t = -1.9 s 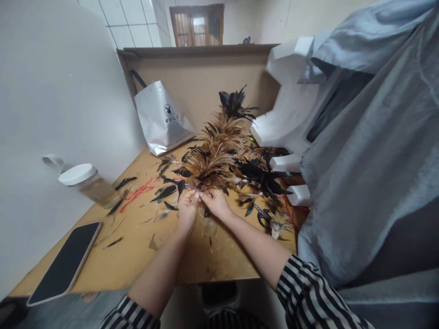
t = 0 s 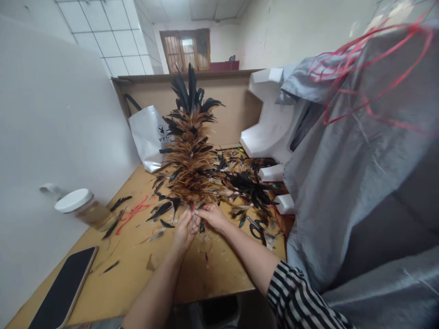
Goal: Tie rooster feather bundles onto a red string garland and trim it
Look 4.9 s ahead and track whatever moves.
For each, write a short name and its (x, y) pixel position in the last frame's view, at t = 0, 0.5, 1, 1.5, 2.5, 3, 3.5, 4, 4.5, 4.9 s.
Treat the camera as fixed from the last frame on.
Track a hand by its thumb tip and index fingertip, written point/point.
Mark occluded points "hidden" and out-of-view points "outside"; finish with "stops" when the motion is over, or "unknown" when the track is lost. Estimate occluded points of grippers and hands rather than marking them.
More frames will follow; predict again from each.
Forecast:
brown and black feather garland on red string: (192, 146) (196, 152) (200, 147) (200, 150) (224, 151) (206, 160) (214, 156) (209, 145) (200, 142) (188, 143)
left hand: (193, 211)/(195, 213) (194, 210)/(195, 215) (194, 211)/(194, 217) (195, 211)/(195, 215) (198, 214)/(197, 207) (202, 216)/(203, 209) (202, 216)/(198, 208) (202, 218)/(199, 215) (204, 218)/(201, 218) (203, 220)/(203, 219)

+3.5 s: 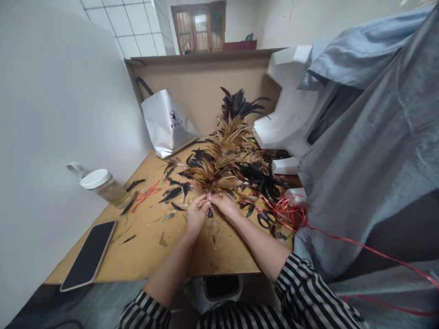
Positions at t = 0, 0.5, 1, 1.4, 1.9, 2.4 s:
brown and black feather garland on red string: (226, 144) (222, 132) (213, 129) (200, 129) (212, 127) (214, 121)
left hand: (211, 202)/(207, 195) (211, 204)/(208, 201) (213, 204)/(210, 204) stops

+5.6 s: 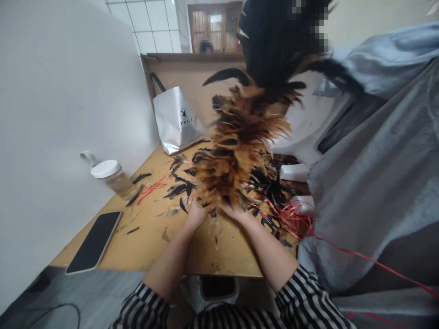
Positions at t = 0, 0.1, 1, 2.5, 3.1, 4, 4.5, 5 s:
brown and black feather garland on red string: (246, 119) (243, 119) (215, 114) (215, 119) (231, 117) (226, 116) (201, 112) (212, 118)

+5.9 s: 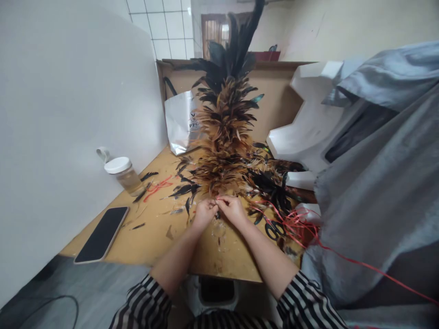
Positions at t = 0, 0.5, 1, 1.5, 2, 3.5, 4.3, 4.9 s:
brown and black feather garland on red string: (226, 121) (223, 124) (224, 125) (222, 120) (212, 124) (234, 135) (228, 121) (223, 123)

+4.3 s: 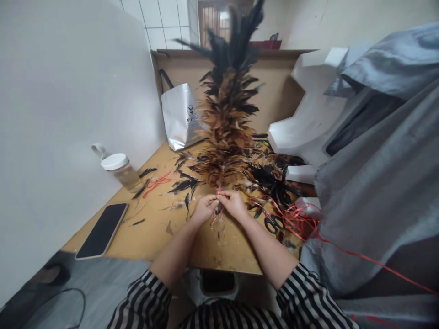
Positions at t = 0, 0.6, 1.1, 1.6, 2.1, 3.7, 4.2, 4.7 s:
brown and black feather garland on red string: (226, 114) (222, 116) (227, 126) (239, 123) (227, 125) (254, 132) (280, 131) (287, 136)
left hand: (220, 201)/(222, 199) (219, 200)/(217, 199) (221, 200)/(221, 199) (221, 200)/(218, 199) (220, 199)/(216, 197) (213, 195)/(212, 196) (219, 197)/(219, 200) (218, 196)/(218, 197)
right hand: (218, 196)/(216, 197) (218, 197)/(215, 199) (220, 195)/(217, 197) (219, 196)/(218, 200) (219, 196)/(217, 199) (217, 197)/(218, 201) (221, 191)/(221, 195) (221, 188)/(218, 189)

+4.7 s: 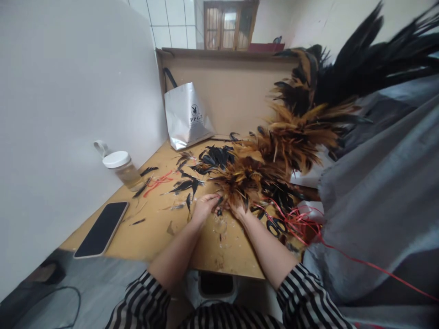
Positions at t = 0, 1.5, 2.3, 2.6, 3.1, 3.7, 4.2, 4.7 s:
brown and black feather garland on red string: (292, 139) (252, 143) (243, 159) (243, 161) (244, 161) (245, 161) stops
right hand: (223, 189)/(220, 190) (219, 198)/(216, 198) (220, 199)/(219, 201) stops

